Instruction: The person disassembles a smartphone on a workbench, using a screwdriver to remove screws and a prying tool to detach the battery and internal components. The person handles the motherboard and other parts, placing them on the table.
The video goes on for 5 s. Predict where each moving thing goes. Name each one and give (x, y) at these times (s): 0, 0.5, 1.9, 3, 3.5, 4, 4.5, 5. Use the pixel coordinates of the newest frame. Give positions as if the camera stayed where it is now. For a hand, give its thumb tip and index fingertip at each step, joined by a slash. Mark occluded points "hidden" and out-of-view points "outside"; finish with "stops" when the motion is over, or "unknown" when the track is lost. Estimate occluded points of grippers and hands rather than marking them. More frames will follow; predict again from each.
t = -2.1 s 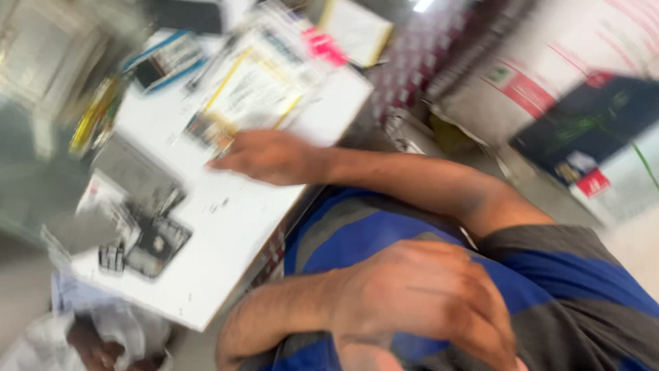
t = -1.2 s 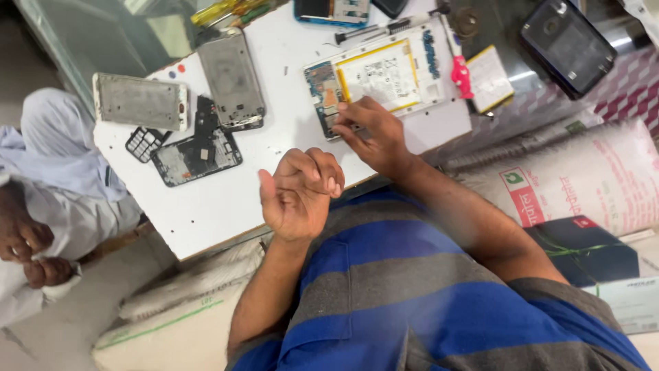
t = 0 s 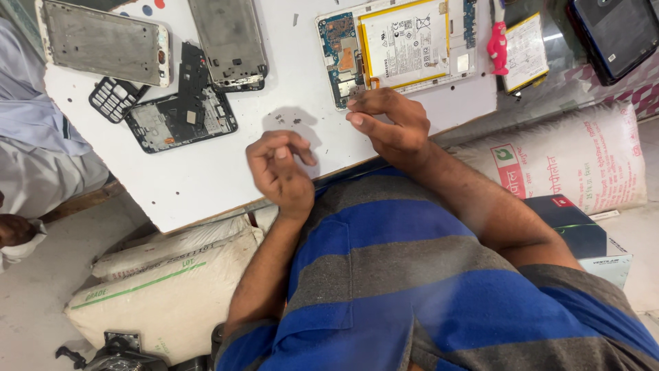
left hand: (280, 149)/(282, 139) (232, 170)/(236, 162) outside outside outside outside (623, 335)/outside (542, 227)/(585, 221)
right hand: (355, 113)/(352, 113) (363, 110)/(359, 112) (322, 128)/(319, 112) (377, 134)/(375, 109) (354, 160)/(349, 142) unknown

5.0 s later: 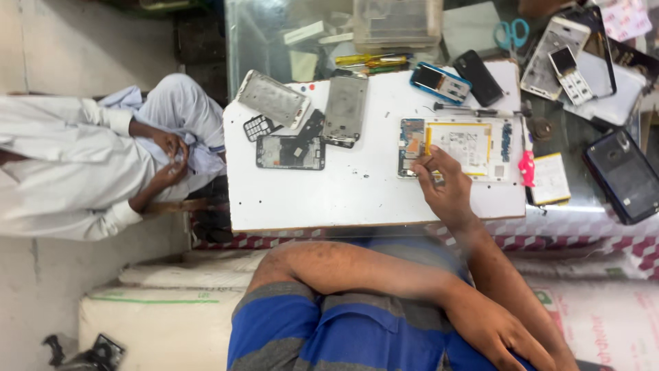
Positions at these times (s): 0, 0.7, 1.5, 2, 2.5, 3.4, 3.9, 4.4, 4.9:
thin metal tweezers: (427, 162) (465, 188) (452, 182) (440, 172) (439, 170) (437, 168) hidden hidden hidden
left hand: outside outside outside (450, 311)/(481, 289) (413, 279)/(436, 262) (420, 191)/(417, 155) (422, 180)/(415, 162) (413, 176)/(401, 161) (397, 172)/(393, 164)
right hand: (418, 167)/(435, 146) (459, 188)/(481, 171) (447, 186)/(470, 170) (430, 175)/(451, 162) (426, 174)/(442, 166) (434, 168)/(450, 160) (433, 179)/(442, 172) (429, 172)/(436, 165) (422, 176)/(431, 171)

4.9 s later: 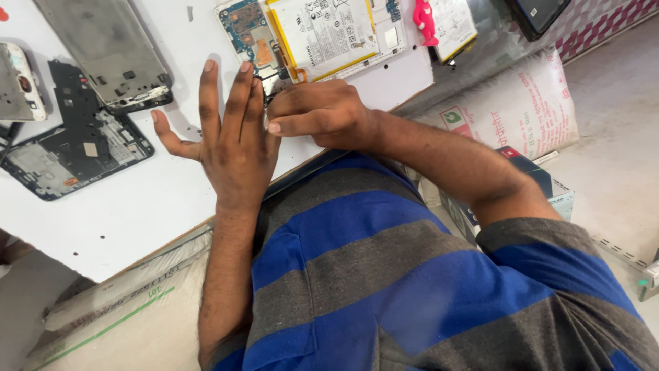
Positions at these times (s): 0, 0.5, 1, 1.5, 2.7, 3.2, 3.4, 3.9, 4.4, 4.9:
thin metal tweezers: hidden hidden hidden (282, 133) (297, 128) (294, 123) (286, 126) hidden hidden hidden
left hand: (267, 104)/(259, 93) (275, 106)/(270, 83) (302, 121)/(278, 78) (303, 125)/(284, 95) (304, 131)/(286, 100) (303, 122)/(284, 95) (303, 122)/(285, 93) (287, 106)/(263, 73) (274, 94)/(248, 61) (270, 94)/(243, 59)
right hand: (282, 119)/(272, 128) (283, 136)/(266, 144) (292, 134)/(278, 144) (300, 126)/(291, 129) (297, 132)/(295, 114) (310, 119)/(302, 112) (302, 120)/(299, 112) (286, 116)/(303, 108) (292, 77)/(307, 75) (292, 74)/(293, 66)

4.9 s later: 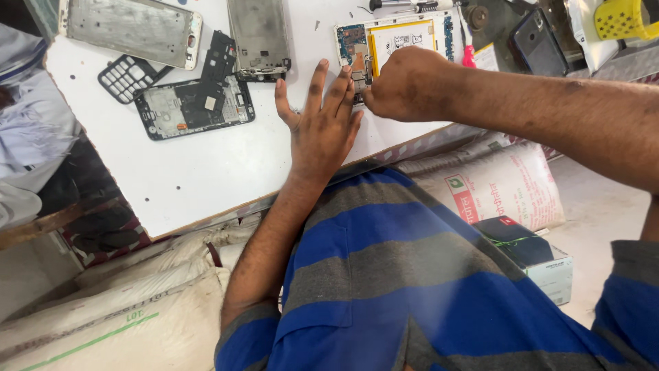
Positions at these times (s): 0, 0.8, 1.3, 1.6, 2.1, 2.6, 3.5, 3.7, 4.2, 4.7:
left hand: (362, 112)/(351, 84) (358, 112)/(348, 86) (355, 113)/(347, 92) (357, 113)/(347, 87) (359, 115)/(349, 89) (355, 119)/(349, 96) (360, 122)/(354, 97) (361, 122)/(355, 97) (355, 122)/(348, 96) (355, 120)/(347, 96)
right hand: (386, 97)/(388, 91) (374, 103)/(380, 98) (377, 106)/(361, 104) (372, 88)/(373, 76) (360, 108)/(370, 88) (374, 107)/(376, 96) (365, 114)/(378, 101) (376, 112)/(383, 100) (377, 107)/(385, 91) (373, 111)/(381, 97)

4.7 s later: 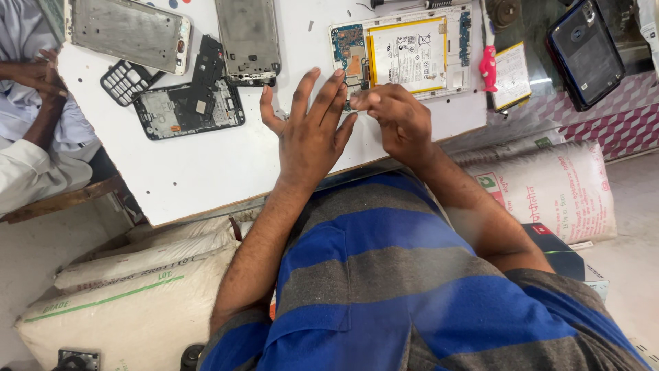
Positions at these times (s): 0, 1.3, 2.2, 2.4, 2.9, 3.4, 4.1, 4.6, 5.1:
thin metal tweezers: (359, 110) (368, 103) (386, 82) (385, 83) (393, 76) (397, 79) (406, 78) (413, 69) (384, 66)
left hand: (355, 115)/(346, 90) (354, 112)/(342, 85) (357, 108)/(345, 101) (359, 109)/(347, 108) (328, 112)/(319, 118) (308, 114)/(301, 116) (298, 114)/(293, 112) (335, 120)/(323, 108) (346, 118)/(334, 100)
right hand: (369, 109)/(370, 96) (368, 105)/(375, 83) (384, 85)/(407, 41) (383, 86)/(405, 41) (391, 80)/(416, 33) (397, 79)/(423, 35) (407, 78)/(440, 34) (404, 75)/(449, 33) (377, 73)/(409, 30)

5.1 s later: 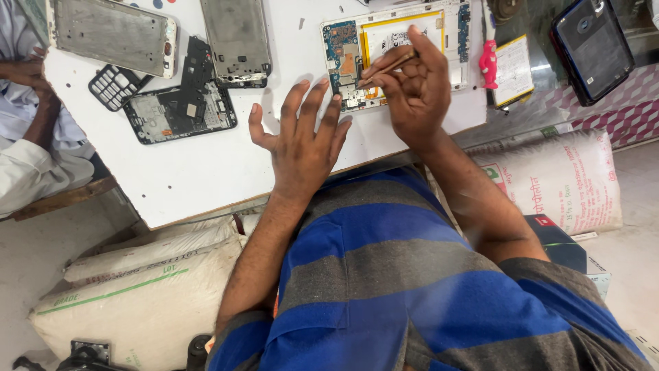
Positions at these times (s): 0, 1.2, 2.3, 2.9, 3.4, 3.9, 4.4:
thin metal tweezers: (388, 68) (351, 78) hidden hidden hidden hidden hidden
right hand: (380, 74)/(414, 30) (341, 80)/(351, 56) (326, 102)/(325, 93) (346, 89)/(331, 89) (330, 88)/(326, 74) (348, 83)/(339, 86) (339, 89)/(329, 85)

